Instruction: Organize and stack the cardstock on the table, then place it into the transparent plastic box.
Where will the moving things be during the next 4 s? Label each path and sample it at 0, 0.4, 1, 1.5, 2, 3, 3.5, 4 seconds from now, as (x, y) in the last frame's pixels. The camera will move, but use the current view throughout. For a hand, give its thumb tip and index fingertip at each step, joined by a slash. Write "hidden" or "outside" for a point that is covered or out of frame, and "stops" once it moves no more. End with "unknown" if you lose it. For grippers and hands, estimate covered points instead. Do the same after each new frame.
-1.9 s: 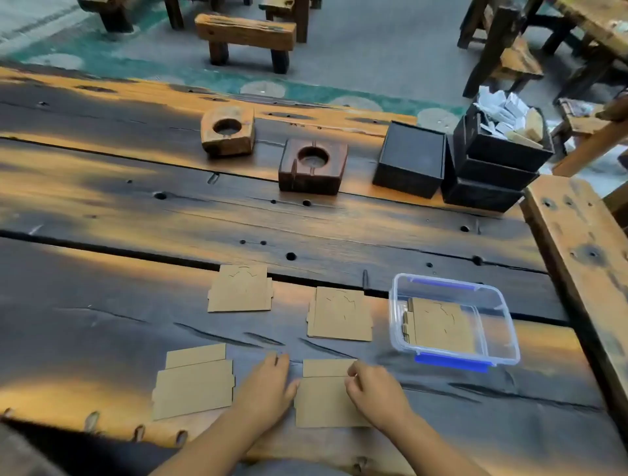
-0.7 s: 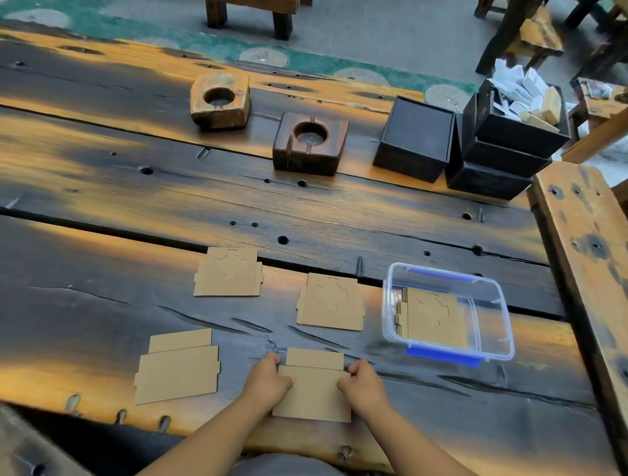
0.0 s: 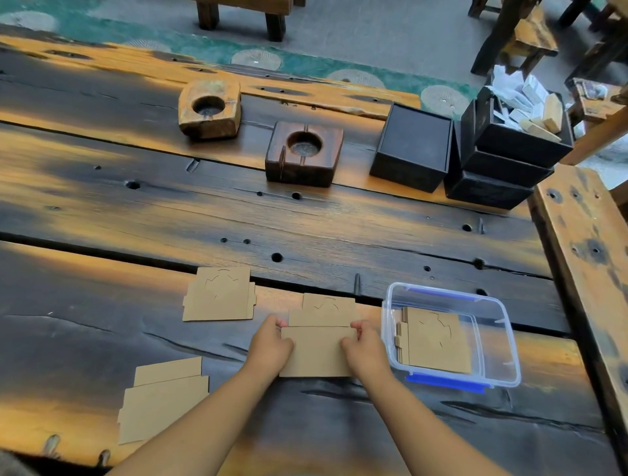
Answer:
brown cardstock piece with flap: (318, 345) (326, 321) (330, 321) (279, 326) (216, 299) (222, 292) (211, 313) (168, 368)
left hand: (288, 341)/(289, 332) (301, 323)/(298, 305) (309, 329)/(302, 315) (248, 329)/(250, 307) (184, 306)/(192, 296) (201, 296)/(201, 281) (185, 313)/(193, 298) (136, 372)/(150, 352)
right hand: (346, 339)/(350, 325) (344, 317)/(349, 311) (343, 334)/(359, 324) (302, 327)/(311, 310) (243, 298)/(249, 286) (246, 290)/(255, 278) (237, 302)/(243, 291) (200, 357)/(202, 344)

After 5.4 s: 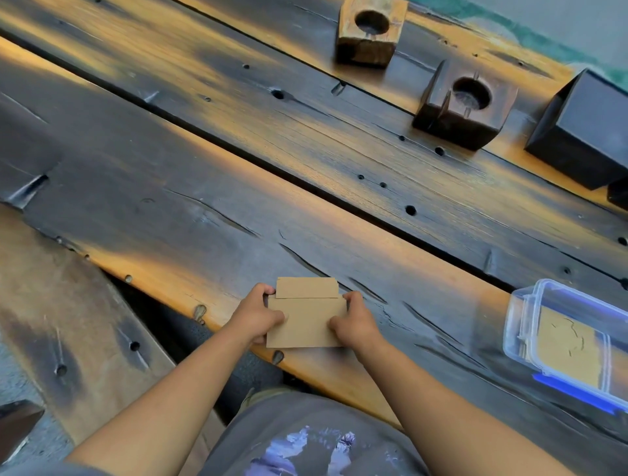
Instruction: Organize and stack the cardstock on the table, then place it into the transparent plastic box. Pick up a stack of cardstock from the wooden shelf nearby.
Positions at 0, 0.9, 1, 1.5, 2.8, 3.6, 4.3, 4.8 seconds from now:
brown cardstock piece with flap: (306, 314) (494, 338) (528, 343) outside (596, 355) (615, 363) outside hidden
left hand: (283, 314)/(277, 295) (457, 322)/(446, 293) (491, 326)/(477, 296) (614, 343)/(590, 306) (558, 347)/(542, 323) (575, 353)/(554, 321) outside outside
right hand: (335, 319)/(340, 304) (511, 342)/(513, 318) (544, 349)/(544, 325) outside (598, 364)/(593, 347) (617, 376)/(619, 353) outside outside

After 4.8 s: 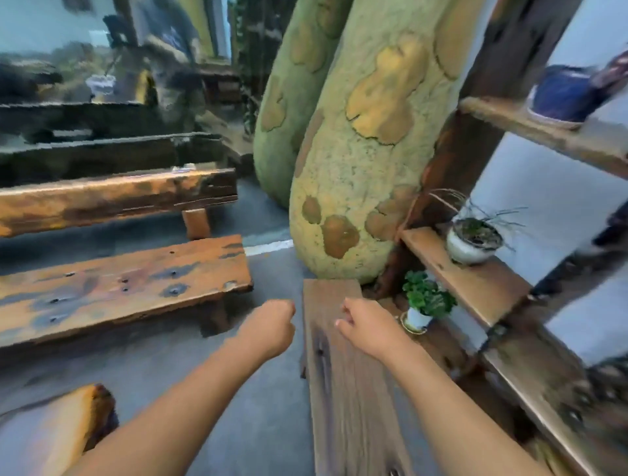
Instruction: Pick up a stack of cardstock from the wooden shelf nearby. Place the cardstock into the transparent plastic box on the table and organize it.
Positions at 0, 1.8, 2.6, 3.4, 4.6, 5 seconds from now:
left hand: (283, 323)/(286, 318) outside outside outside unknown
right hand: (337, 322)/(345, 322) outside outside outside unknown

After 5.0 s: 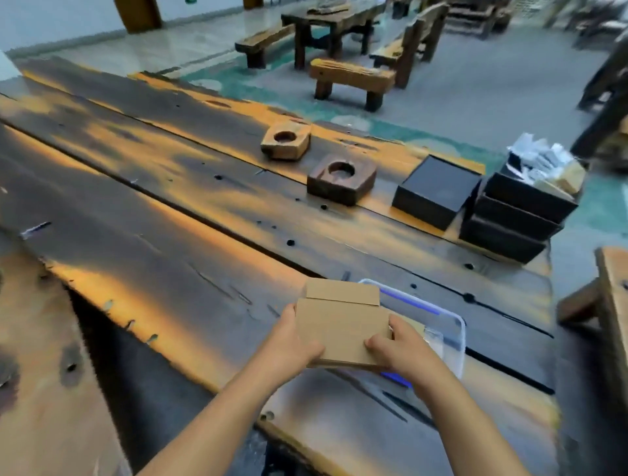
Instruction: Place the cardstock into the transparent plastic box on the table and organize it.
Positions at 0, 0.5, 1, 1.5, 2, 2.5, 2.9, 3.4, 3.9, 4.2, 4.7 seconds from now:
thick stack of brown cardstock: (341, 324) (391, 323) (402, 319) (394, 338) (394, 340) (394, 342) (396, 343) (396, 343) (393, 344) (396, 346) (389, 349)
left hand: (319, 343)/(308, 307) (365, 322)/(369, 298) (382, 322)/(377, 294) (368, 331)/(366, 316) (368, 330)/(369, 302) (382, 342)/(362, 330) (386, 342)/(364, 329) (391, 335)/(365, 330) (390, 338)/(363, 330) (387, 345)/(365, 334) (384, 344)/(360, 332)
right hand: (368, 338)/(368, 328) (414, 349)/(418, 347) (426, 336)/(431, 322) (418, 357)/(423, 345) (416, 355)/(422, 346) (402, 341)/(422, 349) (405, 346)/(422, 350) (404, 348)/(421, 355) (404, 347)/(419, 356) (402, 351)/(419, 355) (404, 359)/(417, 362)

